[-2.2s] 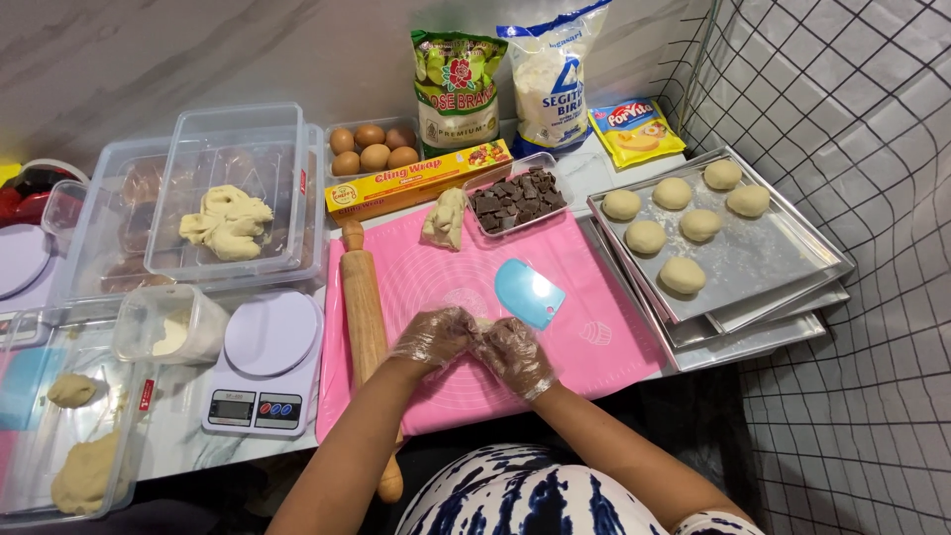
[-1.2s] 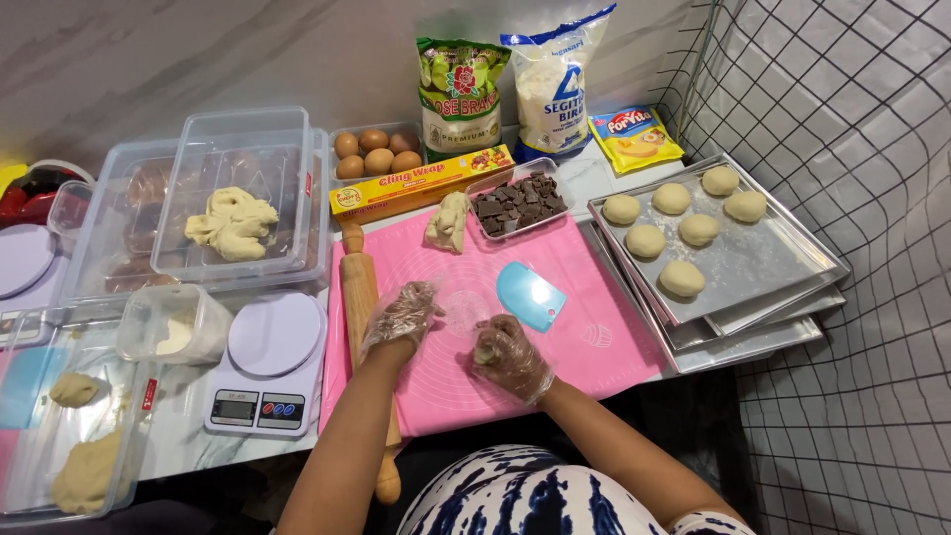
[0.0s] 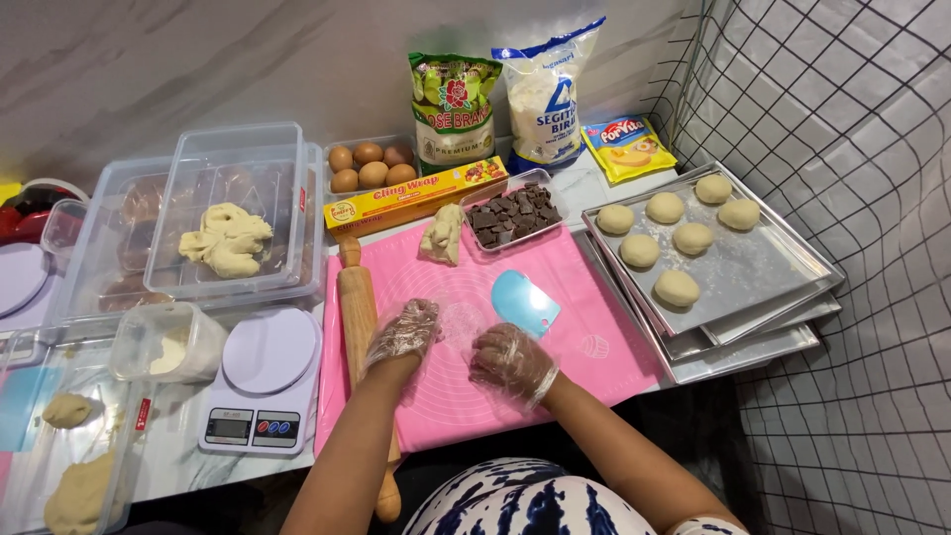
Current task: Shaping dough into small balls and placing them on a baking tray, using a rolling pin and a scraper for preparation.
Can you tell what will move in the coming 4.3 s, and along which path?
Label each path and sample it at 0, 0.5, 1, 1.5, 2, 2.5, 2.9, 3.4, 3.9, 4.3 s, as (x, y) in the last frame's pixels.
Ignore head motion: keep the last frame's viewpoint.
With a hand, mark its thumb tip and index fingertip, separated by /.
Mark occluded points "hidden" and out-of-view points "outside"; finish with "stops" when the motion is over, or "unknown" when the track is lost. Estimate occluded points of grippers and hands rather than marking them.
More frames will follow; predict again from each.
small dough ball: (489, 358) (481, 323) (482, 336) (477, 331) (481, 324) (472, 331) (475, 325) (473, 332) (482, 330) (491, 355)
left hand: (428, 325)/(433, 342) (428, 319)/(432, 336) (427, 318)/(427, 332) (431, 322)/(432, 340) (432, 311)/(429, 323) (426, 318)/(430, 339) (430, 317)/(429, 333) (420, 308)/(418, 310) (431, 309)/(428, 312) (433, 315)/(431, 322)
right hand: (469, 350)/(470, 328) (474, 312)/(472, 310) (483, 313)/(477, 296) (463, 341)/(468, 328) (488, 309)/(486, 297) (451, 346)/(457, 328) (474, 311)/(461, 301) (449, 351)/(459, 344) (473, 326)/(463, 330) (458, 371)/(458, 349)

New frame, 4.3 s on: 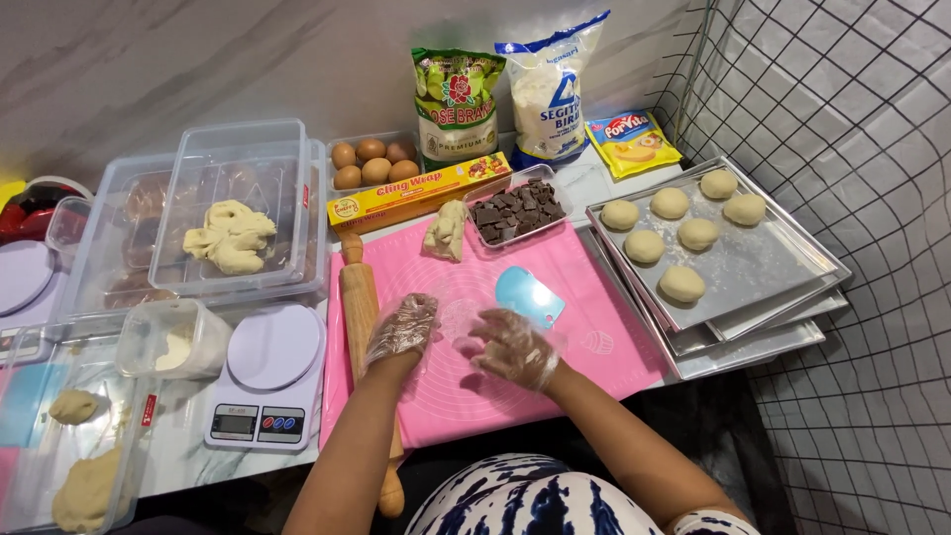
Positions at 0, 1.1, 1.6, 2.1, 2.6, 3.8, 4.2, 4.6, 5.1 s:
small dough ball: (495, 351) hidden hidden (492, 341) (484, 340) (471, 333) (480, 335) (489, 333) (502, 330)
left hand: (437, 311)/(434, 318) (435, 307)/(434, 311) (438, 309)/(433, 320) (431, 308)/(433, 309) (431, 312)/(430, 316) (428, 315)/(429, 333) (430, 309)/(430, 309) (430, 303)/(430, 308) (425, 294)/(422, 298)
right hand: (462, 367)/(462, 345) (455, 335)/(446, 308) (457, 329)/(446, 309) (469, 371)/(464, 332) (452, 365)/(462, 315) (468, 363)/(460, 325) (462, 351)/(460, 321) (423, 367)/(423, 322) (475, 330)/(487, 286)

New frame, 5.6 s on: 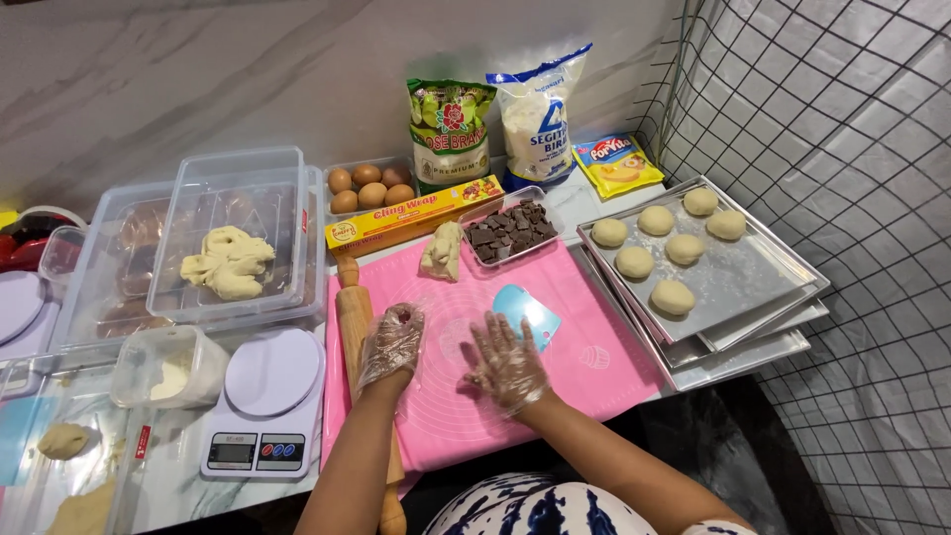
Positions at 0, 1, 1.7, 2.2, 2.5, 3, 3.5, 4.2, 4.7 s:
small dough ball: (489, 341) (467, 330) (495, 340) (500, 356) (501, 354) (466, 345) stops
left hand: (419, 310)/(416, 316) (420, 316)/(420, 324) (425, 323)/(423, 332) (424, 315)/(423, 327) (421, 318)/(421, 330) (422, 317)/(425, 331) (418, 321)/(419, 334) (424, 320)/(420, 328) (448, 338)/(456, 341)
right hand: (452, 383)/(464, 326) (444, 328)/(451, 271) (476, 329)/(481, 287) (474, 367)/(468, 334) (475, 371)/(474, 351) (494, 313)/(484, 293) (444, 369)/(444, 353) (440, 374)/(450, 354) (435, 391)/(457, 313)

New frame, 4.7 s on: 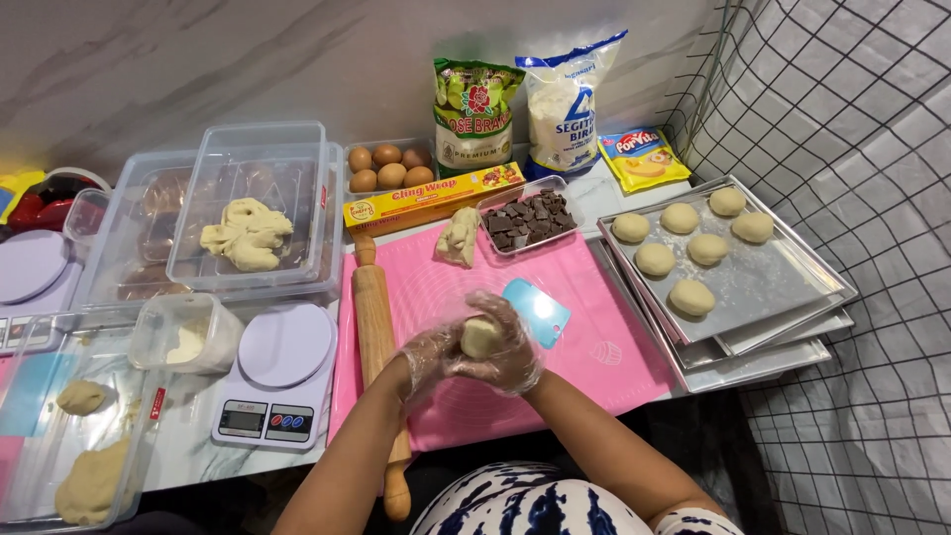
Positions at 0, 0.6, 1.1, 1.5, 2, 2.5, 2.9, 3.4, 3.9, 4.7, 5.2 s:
small dough ball: (480, 337) (487, 365) (492, 371) (489, 374) (488, 369) (494, 362) (493, 372) (488, 367) (483, 372) (478, 388) (491, 393)
left hand: (461, 323)/(468, 327) (465, 350)/(482, 347) (475, 348)/(497, 333) (472, 347)/(489, 334) (473, 356)/(502, 344) (459, 351)/(495, 357) (488, 362)/(485, 356) (466, 357)/(487, 357) (460, 356)/(484, 349) (454, 354)/(491, 354) (477, 363)/(502, 362)
right hand: (445, 374)/(472, 298) (461, 392)/(470, 341) (473, 395)/(475, 345) (470, 398)/(471, 347) (469, 386)/(476, 343) (476, 378)/(487, 352) (479, 390)/(490, 348) (469, 387)/(486, 341) (465, 401)/(471, 331) (453, 380)/(452, 321) (489, 399)/(467, 333)

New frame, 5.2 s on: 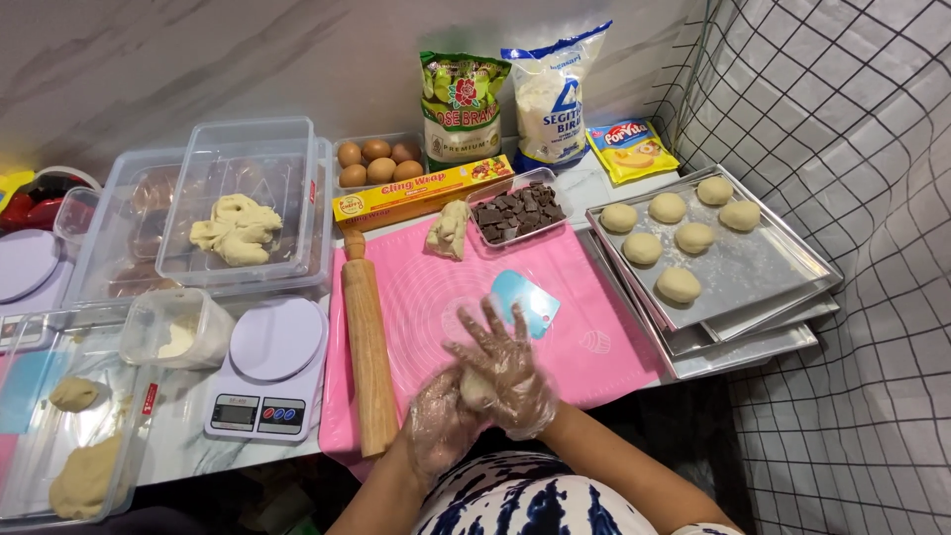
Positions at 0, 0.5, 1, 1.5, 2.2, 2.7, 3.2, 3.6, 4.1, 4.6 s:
small dough ball: (478, 386) (456, 373) (467, 381) (472, 380) (481, 381) (480, 380) (469, 384) (473, 381) stops
left hand: (465, 358)/(490, 356) (429, 350)/(465, 342) (445, 358)/(474, 351) (452, 356)/(479, 349) (459, 358)/(487, 350) (458, 358)/(485, 350) (445, 363)/(473, 355) (448, 360)/(479, 348) (444, 355)/(480, 342) (443, 351)/(481, 338)
right hand: (475, 392)/(453, 327) (527, 365)/(546, 350) (515, 387)/(521, 337) (511, 380)/(523, 327) (525, 355)/(525, 322) (525, 354)/(526, 321) (511, 376)/(528, 325) (512, 384)/(519, 334) stops

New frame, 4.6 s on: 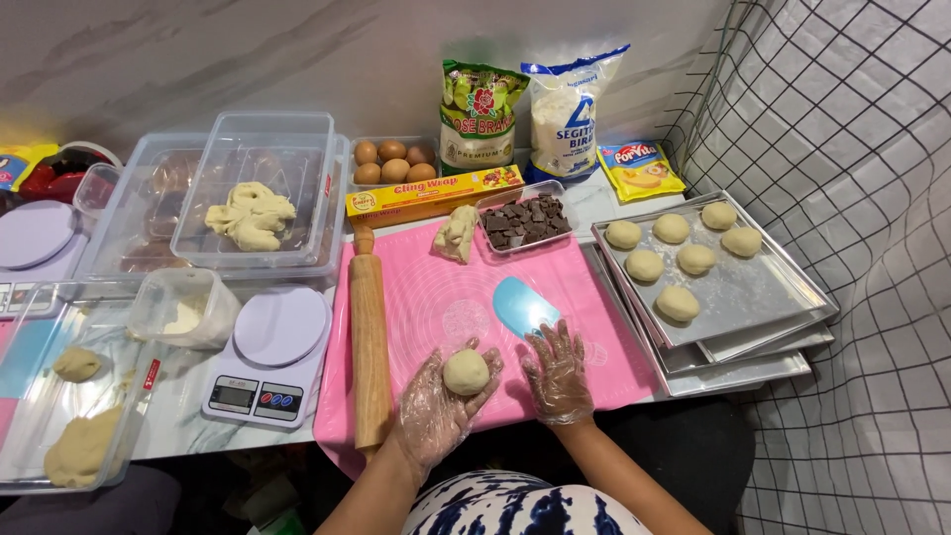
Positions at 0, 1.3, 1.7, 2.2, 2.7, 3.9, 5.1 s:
small dough ball: (465, 372) (485, 364) (475, 366) (484, 376) (479, 380) (485, 376) (584, 329)
left hand: (440, 347)/(478, 338) (434, 329)/(489, 340) (429, 333)/(483, 338) (448, 332)/(490, 346) (444, 333)/(492, 343) (451, 330)/(498, 348) (440, 328)/(490, 327)
right hand: (507, 387)/(519, 344) (460, 397)/(478, 324) (451, 396)/(466, 335) (460, 400)/(470, 353) (455, 405)/(464, 355) (453, 403)/(470, 338) (587, 335)/(578, 300)

